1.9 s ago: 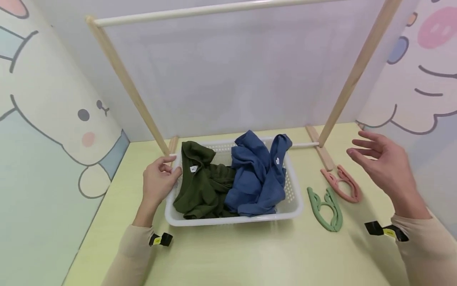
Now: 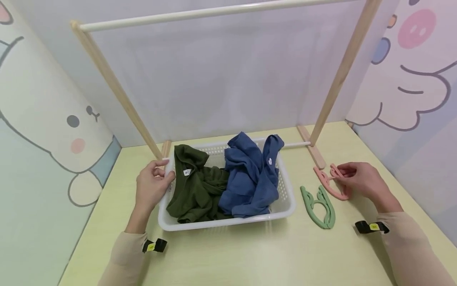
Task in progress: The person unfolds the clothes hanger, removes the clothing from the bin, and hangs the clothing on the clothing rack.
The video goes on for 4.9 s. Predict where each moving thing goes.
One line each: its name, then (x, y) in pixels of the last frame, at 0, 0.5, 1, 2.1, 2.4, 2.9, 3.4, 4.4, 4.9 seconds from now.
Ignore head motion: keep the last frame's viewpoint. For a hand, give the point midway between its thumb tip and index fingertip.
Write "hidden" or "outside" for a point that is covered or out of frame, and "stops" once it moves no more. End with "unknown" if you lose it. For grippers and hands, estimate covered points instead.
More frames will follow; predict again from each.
pink folding clothes hanger: (333, 186) (334, 186) (335, 185) (307, 141) (287, 138) (279, 141) (276, 142) (263, 149) (251, 159)
left hand: (169, 169) (169, 169) (169, 169) (169, 169) (169, 169) (169, 169) (169, 168) (203, 147) (233, 144)
right hand: (339, 176) (340, 173) (342, 169) (321, 125) (302, 120) (292, 124) (290, 126) (276, 132) (263, 142)

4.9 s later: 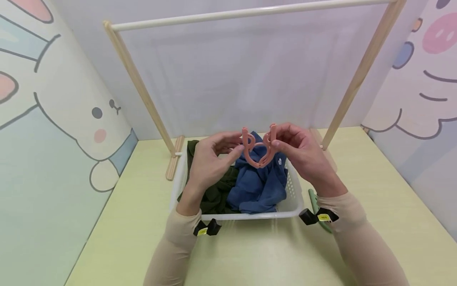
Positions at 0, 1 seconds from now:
pink folding clothes hanger: (258, 156) (256, 165)

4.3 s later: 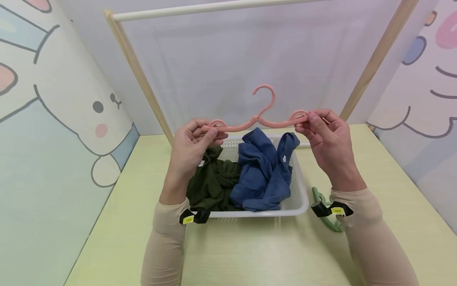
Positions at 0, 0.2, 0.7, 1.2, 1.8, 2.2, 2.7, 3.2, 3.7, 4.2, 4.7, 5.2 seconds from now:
pink folding clothes hanger: (257, 118) (256, 115) (252, 109) (248, 119) (253, 128) (254, 128) (253, 128) (252, 126) (246, 123) (234, 118) (227, 114) (227, 110)
left hand: (216, 127) (220, 131) (221, 133) (231, 137) (235, 140) (237, 141) (236, 139) (234, 137) (227, 135) (215, 131) (210, 128) (212, 128)
right hand: (312, 115) (311, 116) (303, 120) (298, 123) (286, 131) (283, 136) (284, 136) (292, 128) (299, 124) stops

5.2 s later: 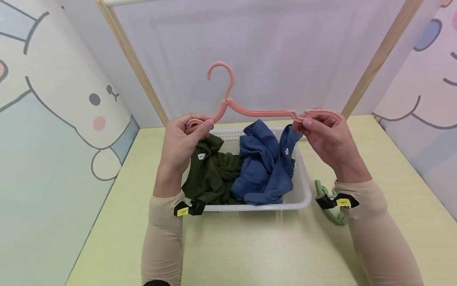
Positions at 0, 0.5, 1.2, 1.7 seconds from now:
pink folding clothes hanger: (228, 102) (228, 103) (231, 105) (239, 113)
left hand: (212, 121) (212, 122) (213, 123) (220, 128)
right hand: (305, 119) (305, 118) (325, 106) (340, 100)

